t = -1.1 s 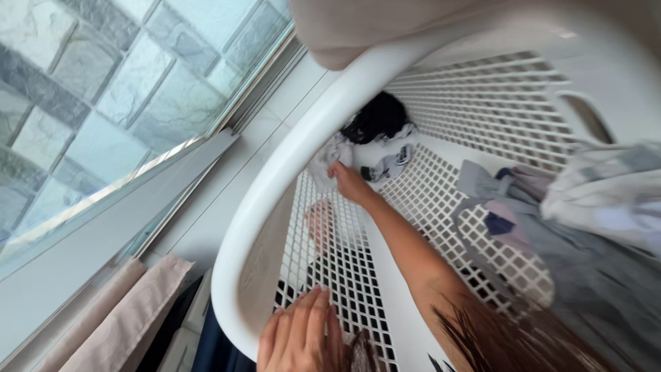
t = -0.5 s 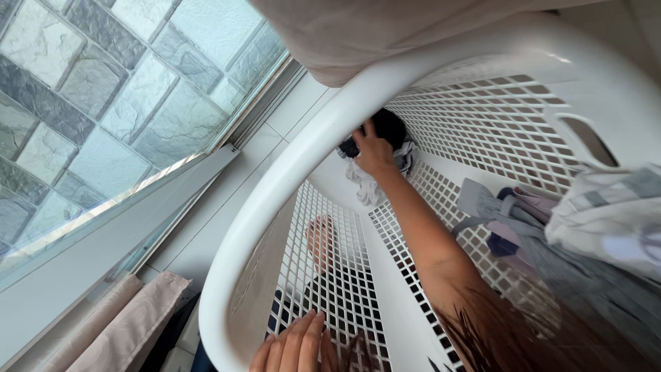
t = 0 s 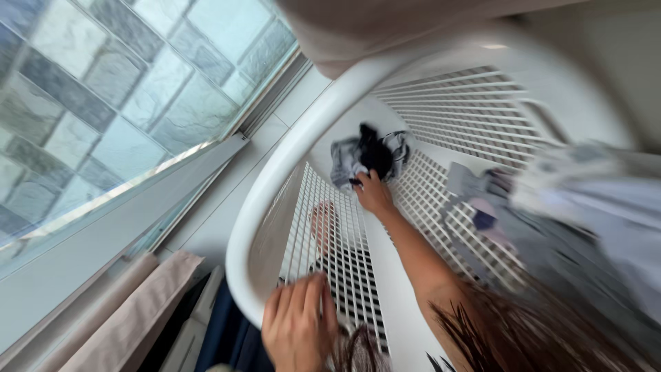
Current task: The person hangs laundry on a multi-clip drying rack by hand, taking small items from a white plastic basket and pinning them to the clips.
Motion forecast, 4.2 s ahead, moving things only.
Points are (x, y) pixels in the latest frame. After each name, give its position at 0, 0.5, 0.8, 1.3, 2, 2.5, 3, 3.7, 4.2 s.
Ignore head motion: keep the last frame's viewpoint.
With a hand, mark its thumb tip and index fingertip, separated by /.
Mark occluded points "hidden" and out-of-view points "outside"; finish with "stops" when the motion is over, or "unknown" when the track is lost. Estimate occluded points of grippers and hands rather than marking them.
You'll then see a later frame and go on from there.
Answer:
small white garment: (375, 203) (404, 251) (517, 336) (547, 348) outside outside outside outside outside
bunch of black and grey garments: (365, 158) (333, 215) (372, 271) (331, 285) (451, 301) (458, 285) (424, 331) outside outside
left hand: (321, 285)/(318, 275) (278, 203)/(294, 186) (356, 244)/(358, 224) (386, 333)/(345, 301) (493, 320)/(481, 293) (478, 313)/(499, 298) (486, 321)/(456, 309) outside outside
right hand: (356, 187)/(359, 181) (389, 317)/(380, 311) outside outside/(577, 355) outside outside outside outside outside

